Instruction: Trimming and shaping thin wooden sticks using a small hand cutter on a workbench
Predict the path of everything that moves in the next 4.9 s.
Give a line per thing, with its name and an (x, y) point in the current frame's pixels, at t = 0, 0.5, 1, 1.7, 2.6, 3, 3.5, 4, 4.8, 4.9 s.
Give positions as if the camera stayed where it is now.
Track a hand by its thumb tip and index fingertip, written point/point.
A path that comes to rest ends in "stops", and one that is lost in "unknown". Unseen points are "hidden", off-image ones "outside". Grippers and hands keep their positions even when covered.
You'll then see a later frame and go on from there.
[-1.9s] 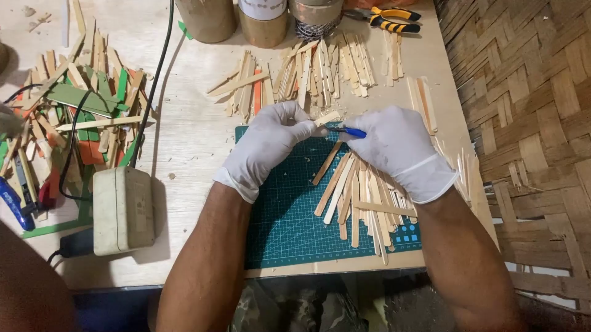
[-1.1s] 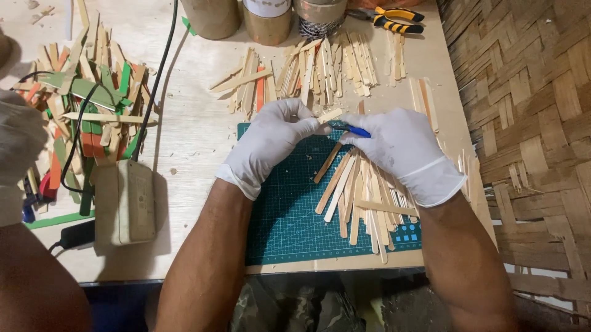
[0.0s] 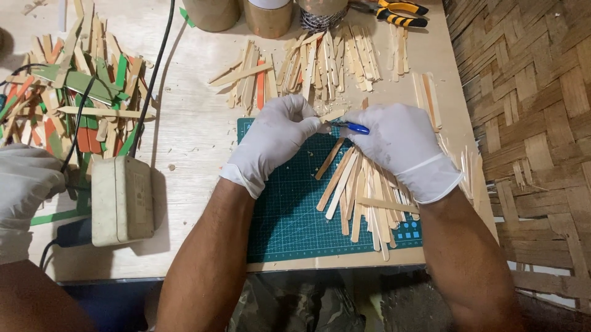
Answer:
blue-handled hand cutter: (353, 127) (347, 125) (339, 122) (335, 120) (366, 98) (368, 96) (370, 96) (357, 105) (349, 114) (349, 115)
small bunch of short wooden sticks: (331, 116) (327, 117) (329, 115) (329, 115) (332, 92) (339, 97) (344, 99) (333, 83) stops
left hand: (320, 124)/(322, 124) (319, 124)/(320, 128) (319, 124)/(320, 128) (321, 122)/(322, 126) (326, 97)/(325, 109) (336, 103)/(333, 116) (345, 105)/(341, 118) (326, 90)/(327, 105) (326, 85)/(337, 99) (325, 86)/(337, 100)
right hand: (348, 133)/(340, 120) (333, 135)/(353, 135) (333, 128)/(351, 129) (342, 118)/(353, 120) (332, 110)/(339, 104) (331, 107)/(337, 109) (332, 105)/(339, 105) (339, 96)/(340, 119) (339, 110)/(344, 120) (340, 109)/(344, 119)

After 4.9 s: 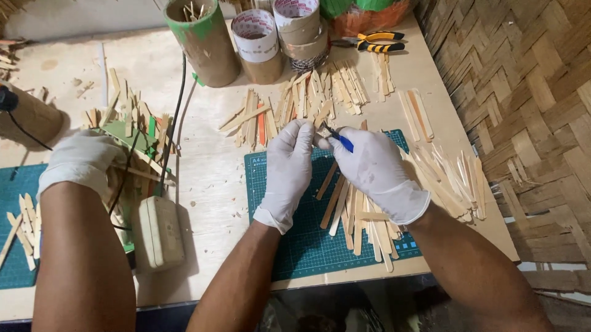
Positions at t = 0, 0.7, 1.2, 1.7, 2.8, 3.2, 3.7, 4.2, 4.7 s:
blue-handled hand cutter: (340, 139) (342, 142) (340, 141) (340, 143) (354, 122) (358, 123) (357, 128) (364, 116) (362, 116)
left hand: (311, 119)/(324, 129) (318, 127)/(326, 124) (318, 128)/(325, 123) (317, 126)/(326, 129) (317, 126)/(327, 129) (320, 127)/(328, 132) (319, 132)/(326, 136) (326, 131)/(333, 137) (323, 128)/(329, 129)
right hand: (330, 136)/(337, 144) (329, 137)/(338, 151) (332, 140)/(341, 152) (333, 138)/(342, 150) (322, 130)/(326, 130) (328, 129)/(333, 126) (330, 127)/(334, 126) (320, 128)/(327, 127) (330, 128)/(336, 126)

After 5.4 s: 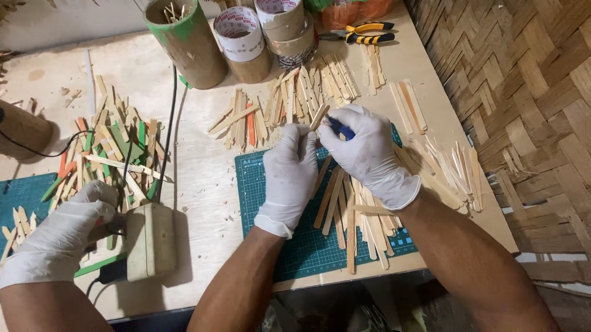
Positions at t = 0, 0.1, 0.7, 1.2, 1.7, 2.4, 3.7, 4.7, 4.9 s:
blue-handled hand cutter: (340, 128) (337, 132) (345, 117) (346, 112) (344, 115) (335, 126) (332, 137) (331, 137) (338, 129)
small bunch of short wooden sticks: (317, 119) (317, 119) (316, 120) (314, 118) (319, 123) (295, 113) (307, 116) (300, 113) (299, 113)
left hand: (309, 133)/(312, 136) (308, 133)/(312, 137) (318, 132)/(321, 136) (313, 131)/(316, 132) (317, 135)/(322, 139) (298, 122)/(303, 117) (310, 125)/(315, 118) (301, 124)/(308, 119) (298, 124)/(305, 120)
right hand: (327, 120)/(324, 123) (327, 123)/(321, 121) (322, 124)/(325, 134) (312, 122)/(315, 123) (316, 130)/(316, 127) (319, 121)/(324, 134) (323, 137)/(327, 142) (321, 135)/(325, 139) (316, 131)/(318, 128)

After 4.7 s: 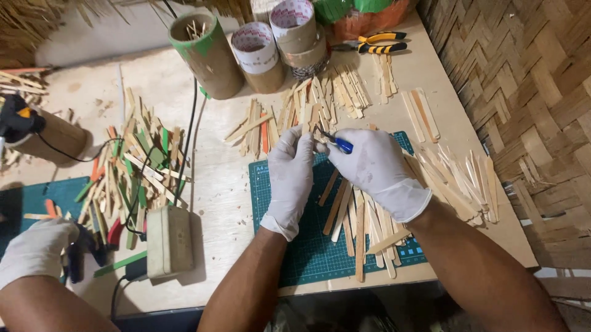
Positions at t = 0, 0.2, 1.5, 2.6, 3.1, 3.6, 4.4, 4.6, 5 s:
blue-handled hand cutter: (339, 143) (346, 135) (346, 138) (356, 120) (357, 121) (355, 119) (350, 135) (349, 129) (351, 123)
small bunch of short wooden sticks: (308, 120) (308, 120) (320, 125) (329, 130) (330, 131) (323, 126) (316, 124) stops
left hand: (309, 131)/(317, 125) (307, 130)/(314, 126) (317, 139)/(323, 137) (329, 142)/(334, 144) (330, 142)/(334, 145) (324, 136)/(327, 141) (319, 133)/(321, 139) stops
right hand: (329, 140)/(333, 145) (324, 137)/(326, 134) (329, 130)/(328, 128) (326, 136)/(327, 131) (335, 138)/(333, 133) (323, 127)/(334, 130) (323, 129)/(324, 126) stops

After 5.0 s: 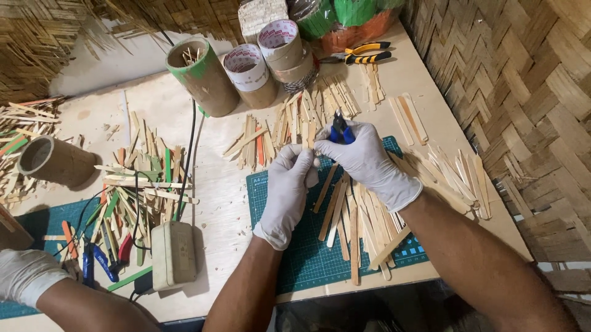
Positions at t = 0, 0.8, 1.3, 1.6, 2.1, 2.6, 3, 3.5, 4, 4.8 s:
blue-handled hand cutter: (340, 132) (337, 141) (342, 140) (335, 141) (340, 131) (327, 147) stops
right hand: (312, 143)/(318, 137) (313, 144)/(314, 138) (326, 132)/(325, 130) (315, 140)/(319, 135) (316, 136)/(321, 138) (320, 144)/(321, 140) (319, 145)/(321, 146) (322, 146)/(325, 145) (323, 151)/(326, 150) (323, 150)/(329, 151)

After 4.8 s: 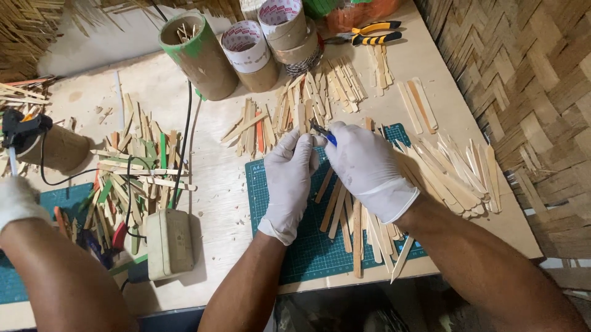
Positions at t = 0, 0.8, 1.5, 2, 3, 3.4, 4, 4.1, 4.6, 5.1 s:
left hand: (312, 130)/(323, 134) (308, 135)/(313, 130) (311, 134)/(318, 133) (313, 134)/(323, 136) (307, 134)/(309, 124) (307, 136)/(310, 127) (311, 138)/(317, 132) (312, 138)/(316, 132) (310, 136)/(315, 130) (307, 135)/(309, 125)
right hand: (327, 136)/(333, 138) (318, 139)/(332, 153) (324, 135)/(330, 139) (326, 136)/(334, 142) (323, 134)/(329, 145) (323, 141)/(326, 138) (321, 141)/(328, 140) (322, 142)/(328, 140) (326, 140)/(332, 131) (325, 138)/(324, 113)

